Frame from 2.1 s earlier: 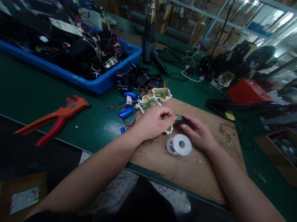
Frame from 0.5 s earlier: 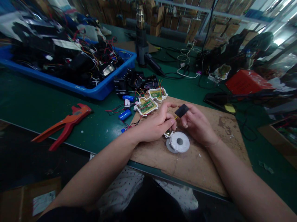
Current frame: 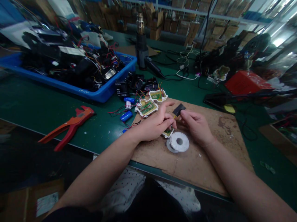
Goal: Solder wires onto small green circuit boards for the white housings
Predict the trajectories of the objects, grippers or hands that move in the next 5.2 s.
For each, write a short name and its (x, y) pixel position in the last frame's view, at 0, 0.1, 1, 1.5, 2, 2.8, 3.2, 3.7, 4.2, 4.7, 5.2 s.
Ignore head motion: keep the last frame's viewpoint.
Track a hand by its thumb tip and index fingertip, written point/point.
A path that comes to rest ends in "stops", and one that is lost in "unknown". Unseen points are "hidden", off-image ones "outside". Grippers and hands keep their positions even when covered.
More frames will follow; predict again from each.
white housing with circuit board and wired battery: (168, 132) (169, 132) (166, 135) (169, 135) (168, 136) (168, 135) (165, 127) (169, 85) hidden (198, 124) (193, 136)
small green circuit board: hidden hidden hidden hidden hidden (181, 112) (169, 102) hidden (227, 109) (206, 148) (199, 162)
flat black square sleeve: (179, 110) (179, 111) (182, 117) (182, 117) (179, 118) (181, 122) (167, 117) (180, 39) hidden hidden hidden
left hand: (174, 121)/(176, 105) (174, 120)/(176, 105) (174, 123)/(178, 118) (176, 128)/(177, 110) (173, 125)/(176, 114) (175, 121)/(175, 119) (164, 116)/(164, 115) unknown
right hand: (182, 113)/(180, 122) (181, 113)/(181, 123) (179, 124)/(178, 116) (178, 122)/(178, 118) (177, 123)/(176, 120) (169, 127)/(173, 125) (172, 126)/(166, 115) (184, 108)/(179, 67) unknown

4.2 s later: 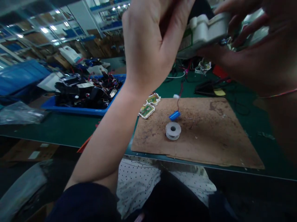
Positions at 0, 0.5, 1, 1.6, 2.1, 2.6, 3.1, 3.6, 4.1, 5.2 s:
white housing with circuit board and wired battery: (202, 34) (186, 112) (185, 123) (183, 120) stops
small green circuit board: (166, 96) (182, 125) (191, 140) hidden hidden (188, 132) stops
black plastic housing with wires: hidden hidden hidden hidden hidden (119, 101) (117, 99) (132, 144) (130, 150) (135, 153)
left hand: outside/(186, 8) (176, 113)/(178, 112) (170, 123)/(179, 121) (193, 136)/(192, 131) (169, 128)/(173, 128) (142, 113)/(143, 107) (114, 104)/(117, 100) (130, 152)/(136, 150) (132, 163)/(136, 157) (138, 157)/(130, 145)
right hand: (208, 67)/(212, 16) (193, 121)/(187, 116) (193, 139)/(186, 127) (188, 132)/(180, 125) (183, 132)/(176, 122) (186, 133)/(180, 119) (201, 128)/(198, 119) (148, 155)/(141, 147) (147, 152)/(141, 151) (141, 157)/(143, 156)

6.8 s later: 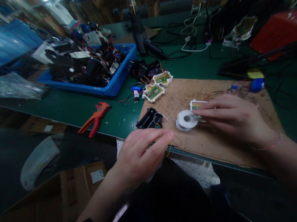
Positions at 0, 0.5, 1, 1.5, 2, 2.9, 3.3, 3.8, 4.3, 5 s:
small green circuit board: (200, 124) (194, 125) (191, 124) stops
black and red soldering iron: (283, 52) (283, 52) (283, 52) (283, 52) (283, 52) (283, 52) (283, 52) (283, 52) (283, 52) outside
left hand: (160, 143)/(169, 133) (174, 138)/(179, 136) (183, 128)/(183, 128) (178, 130)/(176, 129) (179, 129)/(180, 129) (186, 130)/(187, 132) (187, 130)/(188, 131) (186, 129)/(187, 131) (184, 129)/(186, 131) (182, 131)/(186, 133)
right hand: (204, 118)/(193, 114) (201, 125)/(193, 121) (195, 124)/(193, 119) (194, 124)/(193, 119) (194, 125)/(193, 119) (194, 123)/(195, 119) (193, 124)/(194, 119) (193, 123)/(194, 119) (217, 108)/(220, 99) (266, 50)/(267, 57)

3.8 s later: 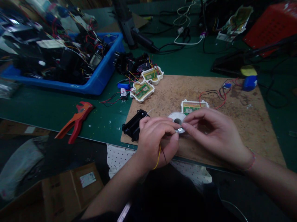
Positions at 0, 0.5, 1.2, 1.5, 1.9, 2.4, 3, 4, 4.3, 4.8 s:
black and red soldering iron: (278, 46) (278, 46) outside outside (262, 121) (250, 125) (245, 125) (252, 124) (240, 123) (214, 124)
left hand: (176, 135)/(176, 137) (173, 134)/(175, 136) (172, 136)/(175, 139) (173, 136)/(175, 138) (174, 134)/(175, 137) (174, 135)/(175, 137) (174, 134)/(175, 136) (174, 134)/(175, 137) (173, 134)/(175, 137) (167, 141)/(172, 131)
right hand: (183, 127)/(184, 122) (209, 111)/(212, 100) (262, 44)/(262, 52) outside (247, 112)/(246, 118) (236, 116)/(236, 122) (228, 117)/(230, 123) (249, 114)/(241, 121) (222, 119)/(230, 106) (183, 131)/(196, 102)

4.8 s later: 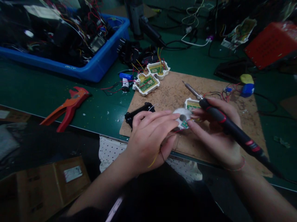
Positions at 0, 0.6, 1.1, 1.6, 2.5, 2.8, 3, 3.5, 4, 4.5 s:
black and red soldering iron: (225, 121) (225, 124) (226, 125) (226, 123) (251, 116) (261, 121) (258, 125) (250, 127) (248, 126) (248, 126)
left hand: (172, 136)/(179, 126) (154, 157)/(166, 162) (172, 139)/(170, 140) (179, 129)/(178, 131) (180, 130)/(181, 131) stops
right hand: (188, 127)/(207, 99) (188, 128)/(206, 101) (189, 128)/(206, 101) (189, 127)/(206, 101) (231, 114)/(237, 97) (281, 114)/(246, 118) (257, 115)/(246, 121) (240, 117)/(238, 124) (238, 117)/(235, 123) (238, 117)/(234, 123)

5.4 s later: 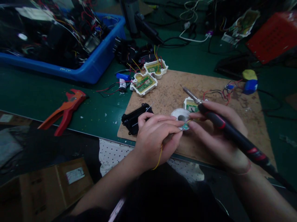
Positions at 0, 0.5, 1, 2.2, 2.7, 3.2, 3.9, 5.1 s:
black and red soldering iron: (225, 126) (228, 129) (229, 127) (229, 127) (236, 126) (241, 127) (249, 128) (249, 126)
left hand: (178, 132)/(181, 134) (148, 153)/(158, 154) (172, 138)/(174, 134) (179, 131)/(180, 134) stops
right hand: (193, 126)/(206, 103) (188, 130)/(207, 102) (188, 128)/(208, 100) (188, 128)/(209, 100) (193, 125)/(216, 96) unknown

